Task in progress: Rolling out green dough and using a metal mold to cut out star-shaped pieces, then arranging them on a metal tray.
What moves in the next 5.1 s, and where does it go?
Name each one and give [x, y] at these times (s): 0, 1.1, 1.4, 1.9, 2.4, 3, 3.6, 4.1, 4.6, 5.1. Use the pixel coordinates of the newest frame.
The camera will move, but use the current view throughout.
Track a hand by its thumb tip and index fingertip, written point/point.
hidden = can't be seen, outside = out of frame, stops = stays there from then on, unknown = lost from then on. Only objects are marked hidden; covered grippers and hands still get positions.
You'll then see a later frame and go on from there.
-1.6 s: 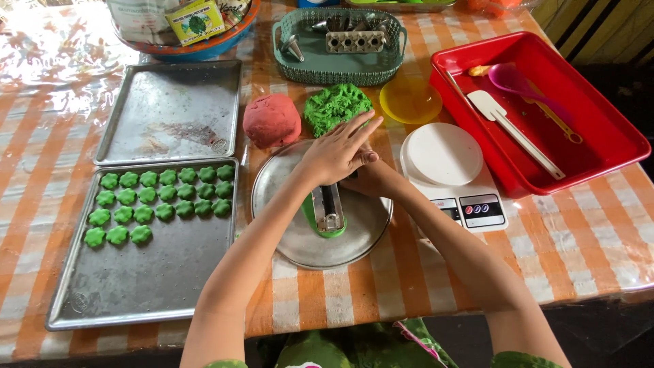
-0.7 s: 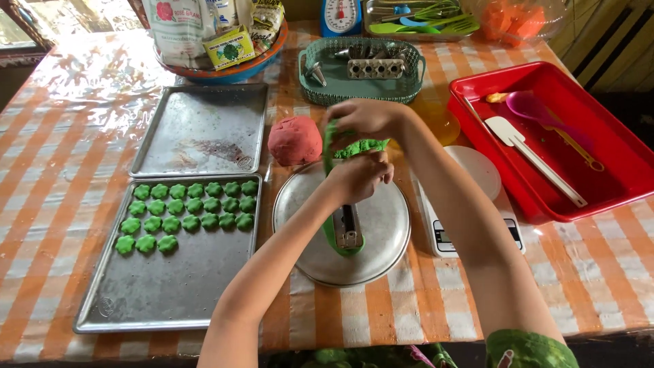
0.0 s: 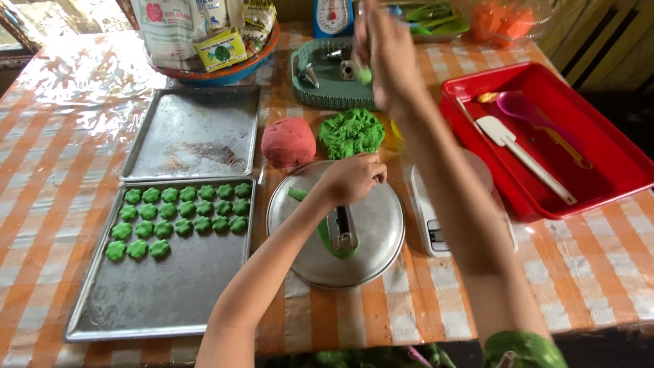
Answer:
long strip of green dough trimmings: [326, 233] [326, 233] [326, 233] [318, 214] [328, 242] [427, 108] [376, 122] hidden hidden hidden
tiny green dough sliver: hidden hidden hidden hidden hidden hidden hidden [362, 237] [366, 216] [370, 196]
left hand: [369, 181]/[377, 184] [367, 158]/[382, 159] [319, 186]/[317, 168] [318, 219]/[317, 203] [312, 263]/[318, 257] [363, 126]/[363, 119] [363, 124]/[365, 115] [359, 168]/[375, 154] [362, 175]/[376, 161] [363, 173]/[379, 159]
right hand: outside/[364, 45] [350, 211]/[326, 214] [350, 209]/[323, 213] [348, 210]/[325, 212] [352, 209]/[326, 213] [369, 216]/[332, 213] [363, 210]/[330, 213] [372, 225]/[360, 199] [354, 232]/[347, 203] [366, 203]/[366, 191]

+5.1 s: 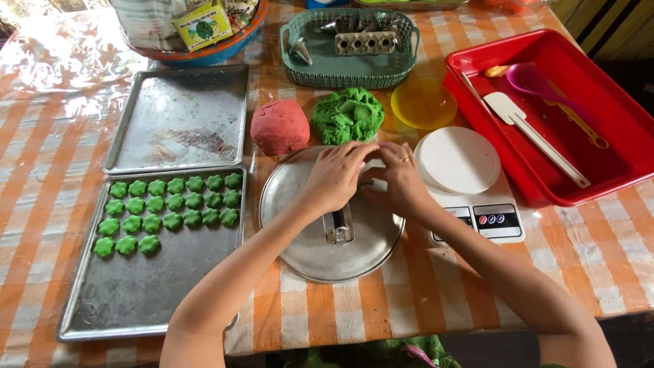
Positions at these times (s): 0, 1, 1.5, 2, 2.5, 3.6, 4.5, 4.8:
metal mold with black handle: [337, 217] [338, 215] [337, 216] [337, 214] [337, 213] [333, 202] stops
tiny green dough sliver: [368, 185] [364, 182] [362, 181] [367, 136] [372, 85] hidden hidden hidden
left hand: [360, 162]/[377, 145] [364, 160]/[376, 143] [366, 161]/[375, 150] [365, 161]/[376, 151] [352, 159]/[362, 146] [304, 181]/[330, 149] [330, 268]/[331, 228] [321, 250]/[328, 238]
right hand: [364, 192]/[364, 179] [345, 182]/[361, 156] [345, 192]/[353, 173] [346, 179]/[354, 167] [369, 93]/[368, 79] [365, 210]/[335, 208] [366, 215]/[335, 205] [370, 219]/[335, 208]

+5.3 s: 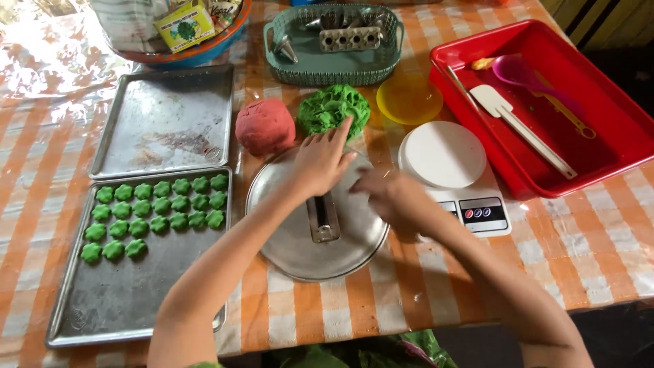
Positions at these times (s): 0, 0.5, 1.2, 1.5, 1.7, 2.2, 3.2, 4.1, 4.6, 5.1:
left hand: [351, 153]/[349, 118] [353, 153]/[353, 124] [354, 153]/[354, 126] [354, 154]/[353, 128] [353, 154]/[354, 129] [353, 154]/[354, 130] [354, 153]/[355, 132] [356, 155]/[358, 137] [355, 156]/[359, 139] [349, 156]/[352, 145]
right hand: [377, 196]/[355, 192] [341, 219]/[332, 192] [348, 223]/[334, 203] [352, 230]/[338, 208] [344, 233]/[331, 207] [360, 244]/[339, 228] [352, 251]/[342, 222] [345, 229]/[342, 217] [347, 221]/[346, 212] [391, 124]/[395, 112]

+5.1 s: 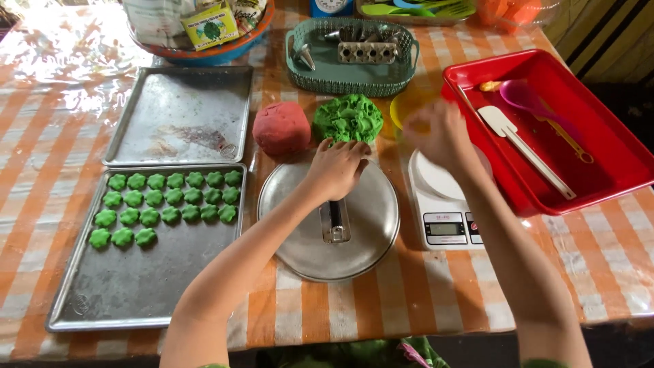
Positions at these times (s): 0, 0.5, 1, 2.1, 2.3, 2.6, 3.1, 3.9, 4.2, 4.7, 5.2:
metal mold with black handle: [334, 212] [336, 209] [334, 205] [365, 53] [369, 53] [367, 67] stops
green star-shaped dough piece: hidden hidden hidden [329, 181] [329, 181] [329, 181] [334, 180] [334, 182] [322, 180] [143, 242] [175, 232]
left hand: [365, 163]/[367, 153] [359, 141]/[360, 147] [330, 269]/[313, 214] [321, 266]/[310, 208] [321, 267]/[311, 210] [321, 224]/[319, 200] [327, 178]/[335, 173] [332, 176]/[340, 169] [319, 174]/[330, 159] [133, 252]/[134, 229] [166, 234]/[166, 220]
right hand: [406, 135]/[410, 125] [386, 126]/[374, 125] [326, 202]/[317, 169] [372, 76]/[344, 64] [365, 76]/[350, 77] [361, 176]/[369, 175] [364, 214]/[361, 216] [360, 209]/[357, 211] [359, 209]/[355, 210] [365, 217]/[360, 216] [365, 213]/[357, 215]

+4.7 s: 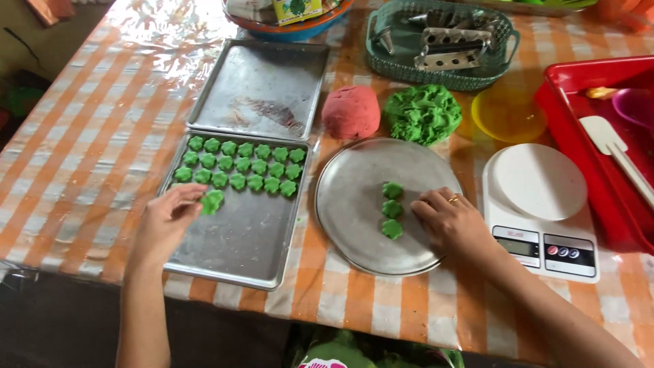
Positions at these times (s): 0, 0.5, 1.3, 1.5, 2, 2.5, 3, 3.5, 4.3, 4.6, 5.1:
green star-shaped dough piece: [212, 201] [238, 198] stops
green star-shaped dough piece: [392, 190] [392, 190] [392, 190] [392, 190] [392, 190] [383, 181] [372, 171] [252, 201] stops
left hand: [202, 209]/[205, 188] [230, 197]/[231, 185] [237, 200]/[235, 194] [240, 200]/[234, 192] [385, 182]/[395, 176] [393, 184]/[403, 182] [366, 180]/[381, 169] [250, 195]/[253, 189] [243, 183]/[250, 178] [356, 155]/[362, 151] [413, 137]/[431, 116]

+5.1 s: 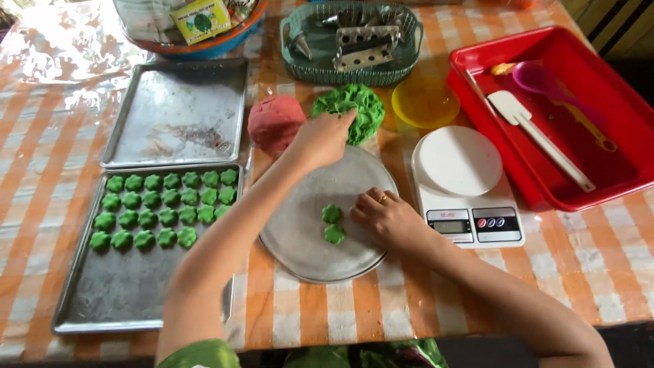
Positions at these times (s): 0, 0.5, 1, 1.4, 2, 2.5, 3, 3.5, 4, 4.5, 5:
green star-shaped dough piece: [331, 215] [335, 216] [337, 218] [297, 221] [227, 226] [206, 239] stops
green star-shaped dough piece: [334, 234] [334, 234] [334, 234] [334, 234] [334, 234] [334, 234] [334, 234] [334, 234] [321, 234] [305, 233] [219, 238]
left hand: [340, 140]/[353, 117] [325, 211]/[338, 204] [331, 205]/[345, 194] [334, 212]/[344, 202] [229, 225]/[229, 206] [204, 234]/[211, 224] [204, 234]/[205, 224] [262, 234]/[266, 221] [334, 243]/[334, 231] [297, 241]/[315, 221] [219, 236]/[225, 232]

